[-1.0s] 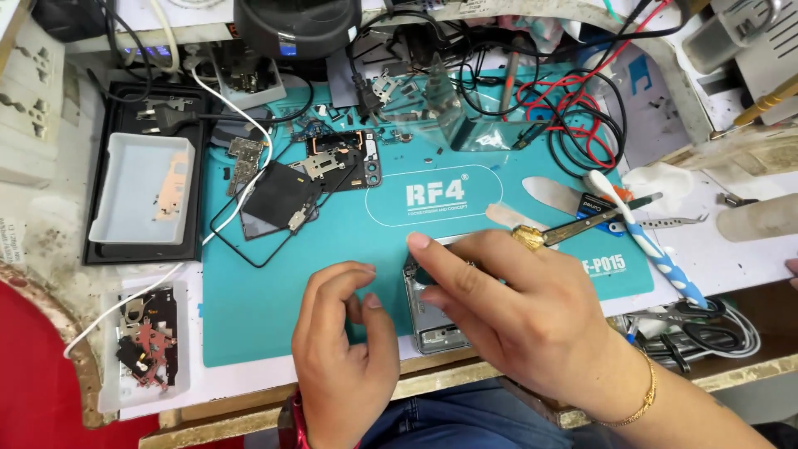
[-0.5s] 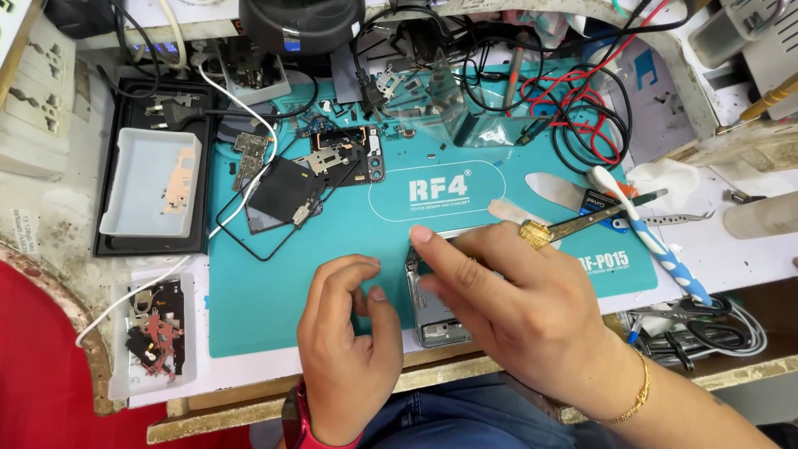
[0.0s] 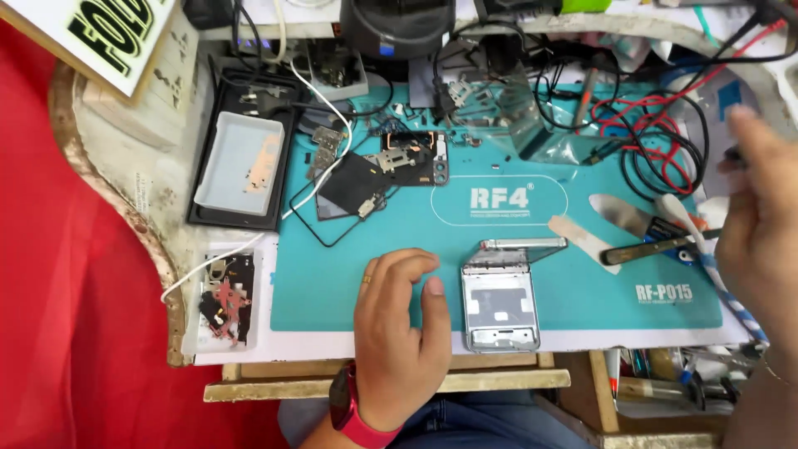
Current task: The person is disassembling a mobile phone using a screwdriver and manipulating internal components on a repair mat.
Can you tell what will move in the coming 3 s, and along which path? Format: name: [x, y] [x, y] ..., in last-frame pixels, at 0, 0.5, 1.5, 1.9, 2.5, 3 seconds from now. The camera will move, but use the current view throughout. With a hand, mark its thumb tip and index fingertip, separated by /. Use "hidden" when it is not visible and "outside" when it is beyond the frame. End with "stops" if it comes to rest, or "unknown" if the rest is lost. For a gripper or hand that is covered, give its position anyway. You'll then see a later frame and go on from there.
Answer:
silver flip phone chassis: [501, 294] [501, 294] [479, 287] [469, 296] [489, 289] [485, 294]
left hand: [431, 280]/[436, 268] [455, 277]/[453, 239] [400, 292]/[389, 268] [460, 331]/[471, 245] [475, 333]/[466, 250] [466, 305]/[454, 246]
right hand: [753, 180]/[743, 121] [722, 214]/[721, 187] [573, 306]/[545, 276] [540, 276]/[504, 265] [781, 263]/[776, 250] [748, 265]/[739, 243]

